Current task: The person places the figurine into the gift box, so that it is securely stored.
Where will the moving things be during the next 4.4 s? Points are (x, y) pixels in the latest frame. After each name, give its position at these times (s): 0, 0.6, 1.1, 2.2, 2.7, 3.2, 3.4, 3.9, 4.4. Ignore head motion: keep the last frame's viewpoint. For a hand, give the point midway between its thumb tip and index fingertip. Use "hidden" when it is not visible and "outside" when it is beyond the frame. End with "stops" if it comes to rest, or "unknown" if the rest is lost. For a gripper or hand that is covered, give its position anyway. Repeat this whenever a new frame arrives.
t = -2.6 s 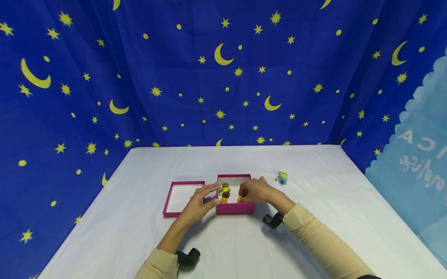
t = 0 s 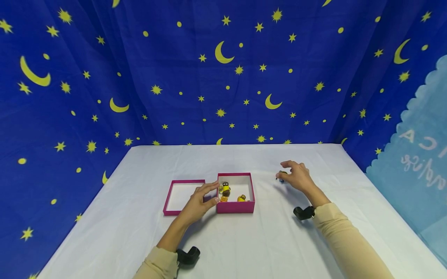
yellow minion figurine in blue overalls: (282, 177) (283, 176) (283, 177) (288, 178) (287, 177) (278, 175) (273, 175) (259, 176) (247, 179)
right hand: (278, 170) (278, 173) (279, 175) (286, 177) (286, 177) (277, 175) (272, 175) (257, 176) (246, 179)

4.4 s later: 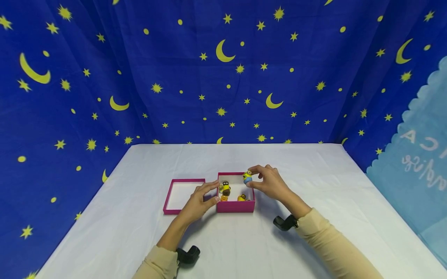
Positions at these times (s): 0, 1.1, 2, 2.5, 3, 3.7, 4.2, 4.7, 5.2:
yellow minion figurine in blue overalls: (247, 178) (240, 183) (239, 187) stops
right hand: (246, 178) (238, 185) (237, 188) (237, 188) (237, 188) (239, 184) (237, 184) (221, 194) (202, 205)

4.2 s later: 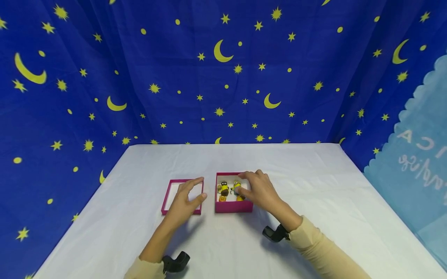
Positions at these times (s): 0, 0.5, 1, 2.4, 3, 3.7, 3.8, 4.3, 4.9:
pink gift box lid: (183, 197) (183, 197) (183, 197) (183, 197) (181, 198) (177, 195) (177, 194) (181, 185) (197, 176)
left hand: (203, 187) (183, 189) (163, 193) (164, 202) (164, 204) (159, 201) (159, 199) (163, 191) (179, 183)
right hand: (235, 184) (219, 195) (200, 205) (193, 202) (194, 202) (190, 200) (190, 199) (196, 191) (212, 184)

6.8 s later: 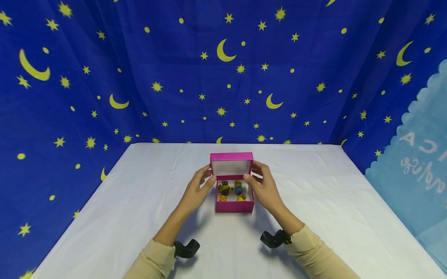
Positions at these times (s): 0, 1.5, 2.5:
pink gift box lid: (231, 165) (235, 180) (234, 185)
left hand: (211, 171) (216, 184) (216, 190)
right hand: (247, 168) (253, 183) (251, 190)

